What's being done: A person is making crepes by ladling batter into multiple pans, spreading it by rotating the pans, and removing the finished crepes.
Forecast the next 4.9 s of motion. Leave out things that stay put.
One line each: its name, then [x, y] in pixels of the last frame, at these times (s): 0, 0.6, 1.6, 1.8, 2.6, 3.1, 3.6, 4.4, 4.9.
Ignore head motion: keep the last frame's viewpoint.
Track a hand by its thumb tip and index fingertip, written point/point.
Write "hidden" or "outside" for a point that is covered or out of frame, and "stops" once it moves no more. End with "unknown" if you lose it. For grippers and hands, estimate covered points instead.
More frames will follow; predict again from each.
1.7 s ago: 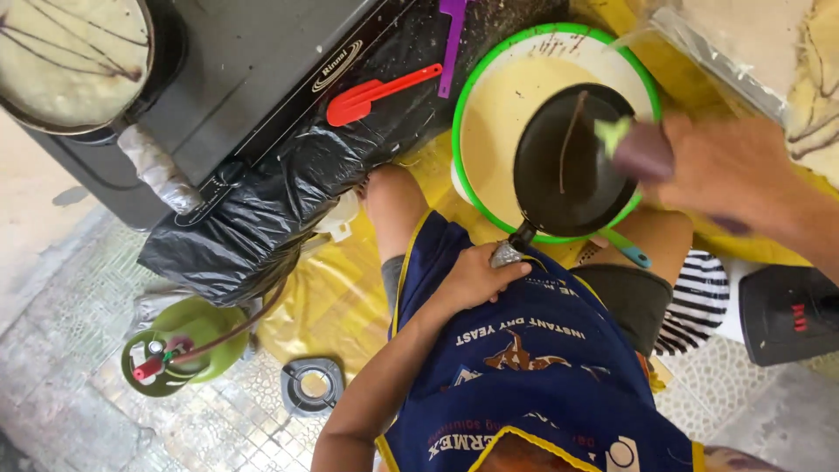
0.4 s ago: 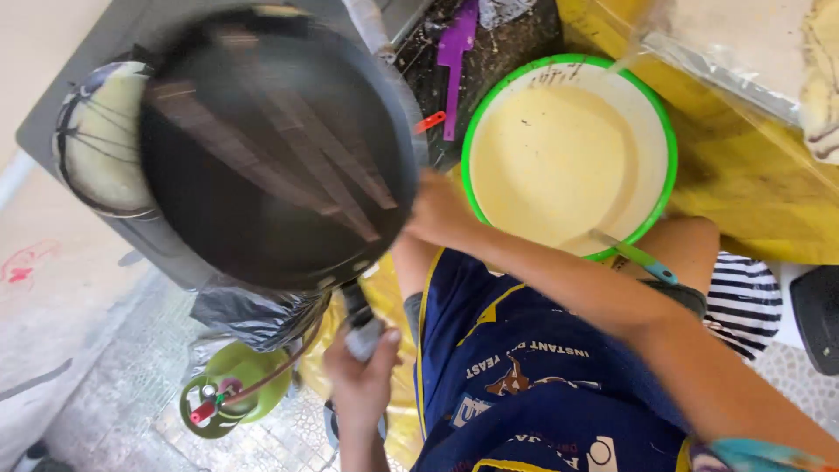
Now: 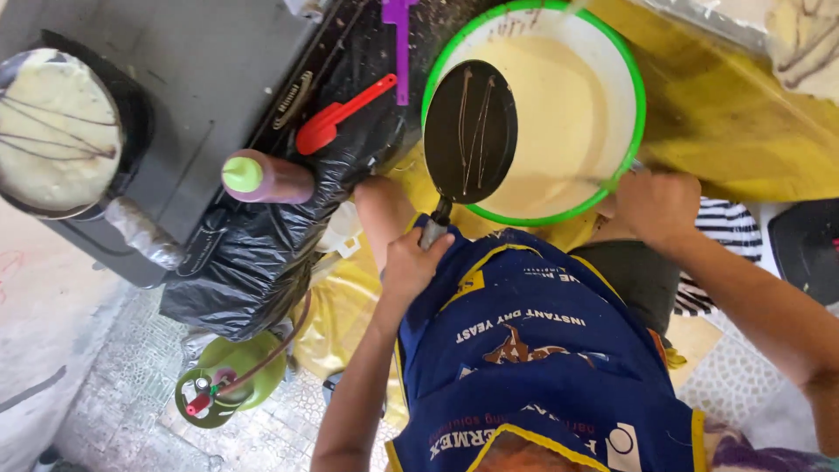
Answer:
small black frying pan with wrapped handle: [471, 131] [491, 106] [490, 76] [504, 46] [581, 107] [519, 95] [534, 82] [581, 113] [523, 110]
ladle with green handle: [613, 184] [647, 150] [625, 86] [627, 120] [675, 94] [652, 143] [613, 154] [602, 196] [579, 208]
left hand: [449, 235]/[424, 254] [452, 196]/[429, 210] [491, 210]/[488, 222] [502, 193]/[497, 206] [515, 221]/[493, 237] [474, 206]/[442, 220] [492, 197]/[475, 214] [476, 212]/[451, 228] [460, 218]/[453, 217]
right hand: [614, 196]/[638, 210] [710, 180]/[713, 161] [725, 154]/[705, 122] [722, 180]/[710, 151] [708, 176]/[727, 142] [701, 199]/[708, 181] [662, 217]/[676, 185] [634, 218]/[631, 208] [578, 220]/[625, 229]

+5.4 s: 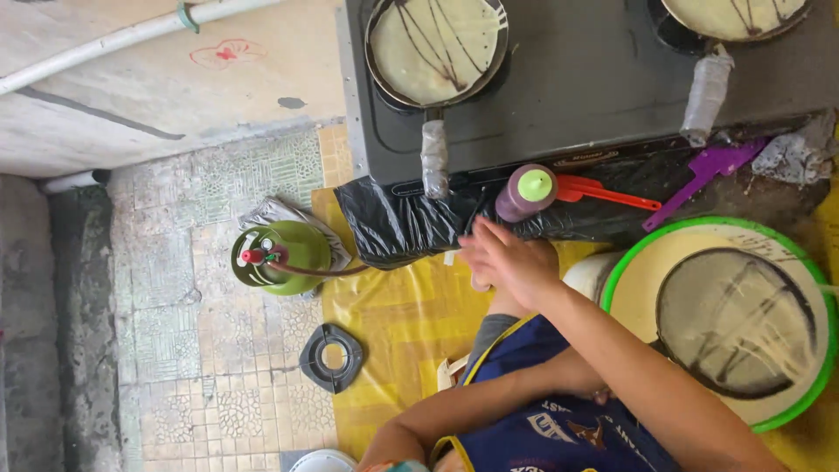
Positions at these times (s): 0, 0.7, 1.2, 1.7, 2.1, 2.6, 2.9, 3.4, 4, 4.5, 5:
small black frying pan with wrapped handle: [734, 323] [439, 41] stops
small black frying pan with wrapped handle: [437, 46] [630, 31] outside outside outside [661, 137] [355, 121] [568, 216] [755, 376] [656, 195] [464, 83]
chocolate sauce squeeze bottle with green cap: [527, 193] [527, 193] [527, 193] [527, 193] [527, 193] [527, 193] [527, 193] [703, 310] outside [798, 321] [523, 205]
crepe with chocolate lines: [437, 46] [624, 31] outside outside outside stops
left hand: [606, 344]/[614, 328] [450, 147]/[448, 168] [354, 179]/[380, 179] [485, 264]/[490, 293] [543, 293]/[543, 316] [658, 385]/[650, 344] [424, 311]/[422, 311] [514, 337]/[494, 351] [644, 407]/[609, 410] [571, 322]/[548, 332] [485, 316]/[476, 310]
right hand: [484, 225]/[482, 218] [687, 255]/[636, 234] outside/[772, 471] outside outside [687, 344]/[637, 372] [509, 235]/[571, 183] [658, 298]/[720, 267] outside [744, 331]/[820, 304] [499, 231]/[545, 179]

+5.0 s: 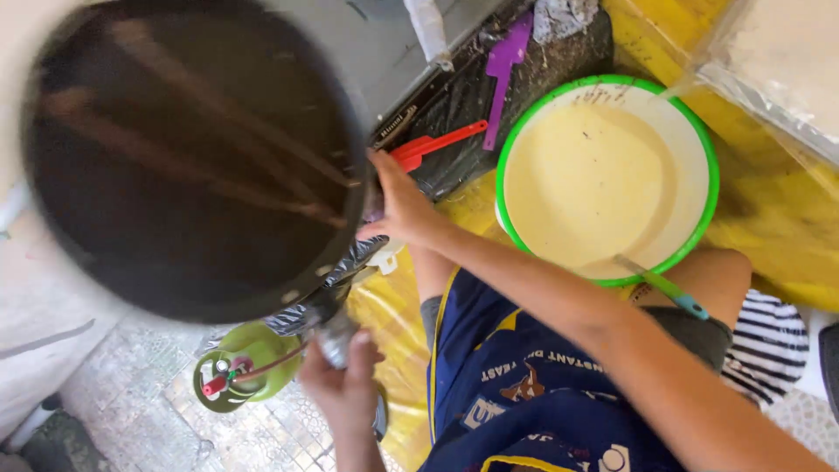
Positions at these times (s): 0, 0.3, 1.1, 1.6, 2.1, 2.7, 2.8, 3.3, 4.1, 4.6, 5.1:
small black frying pan with wrapped handle: [194, 155] [517, 164] [590, 177] [578, 153] [599, 129] [662, 200] [675, 201] [687, 190] [644, 194] [614, 170] [587, 163]
ladle with green handle: [658, 285] [673, 286] [707, 241] [699, 187] [706, 191] [701, 203] [701, 202] [742, 203] [654, 268] [652, 274] [657, 279]
left hand: [366, 333]/[363, 328] [481, 287]/[456, 303] [521, 245]/[493, 257] [522, 217]/[513, 249] [558, 250]/[554, 266] [590, 255]/[563, 277] [590, 265]/[564, 283] [582, 273]/[563, 285] [539, 255]/[505, 257] [520, 246]/[500, 245] [551, 254]/[544, 275]
right hand: [367, 235]/[371, 166] [630, 267]/[629, 266] [784, 288]/[779, 267] [765, 259]/[772, 217] [792, 273]/[793, 232] [746, 272]/[762, 240] [745, 273]/[759, 240] [788, 284]/[806, 253] [682, 294]/[685, 306] [660, 293]/[664, 266] [435, 9]/[432, 26]

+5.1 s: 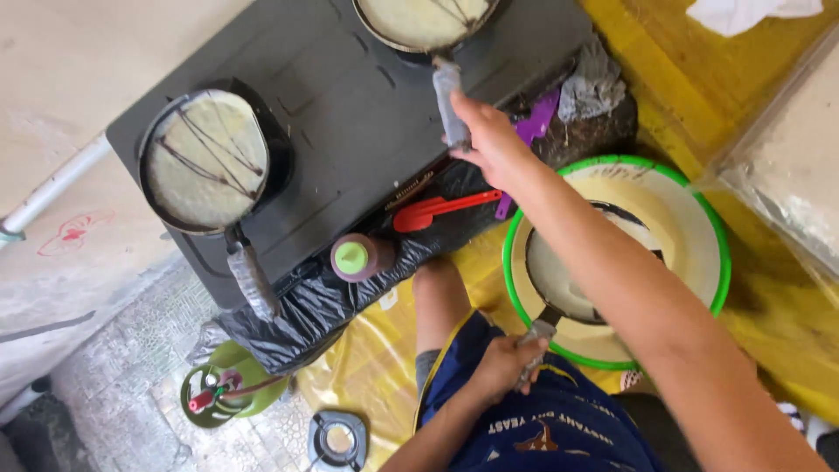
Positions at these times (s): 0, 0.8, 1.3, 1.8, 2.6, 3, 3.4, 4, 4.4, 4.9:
small black frying pan with wrapped handle: [590, 262] outside outside stops
small black frying pan with wrapped handle: [426, 16] [819, 197] outside outside [423, 187] [470, 118] outside outside outside outside
crepe with chocolate lines: [426, 16] [801, 195] outside outside outside outside outside outside outside outside
left hand: [545, 339]/[536, 357] [431, 80]/[454, 102] [490, 276]/[512, 310] [503, 310]/[517, 332] [550, 396]/[519, 336] [540, 318]/[523, 307] outside outside outside outside
right hand: [456, 101]/[453, 107] [823, 384]/[757, 331] outside outside [552, 342]/[503, 362] [794, 260]/[782, 254] outside outside outside outside

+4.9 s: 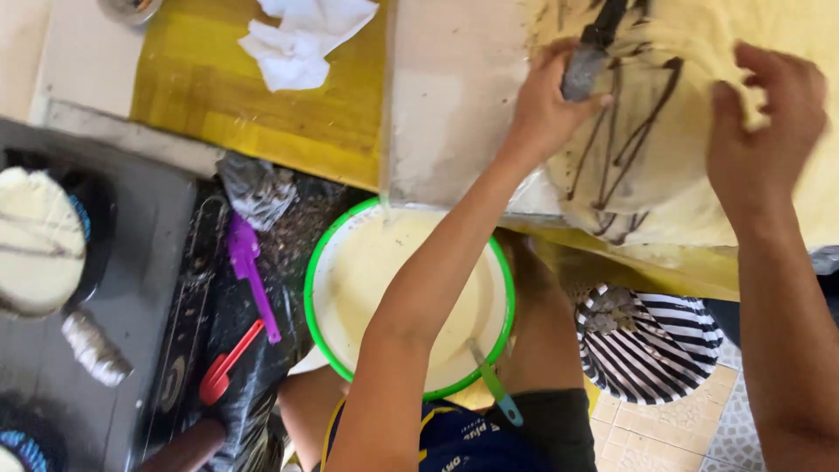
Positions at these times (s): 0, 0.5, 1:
small black frying pan with wrapped handle: [613, 5] [99, 384] outside
chocolate sauce squeeze bottle with green cap: [184, 450] [184, 450] [175, 428]
left hand: [611, 96]/[593, 58] [277, 453]/[256, 423] outside
right hand: [722, 81]/[734, 51] [555, 231]/[546, 205] [179, 461]/[165, 418]

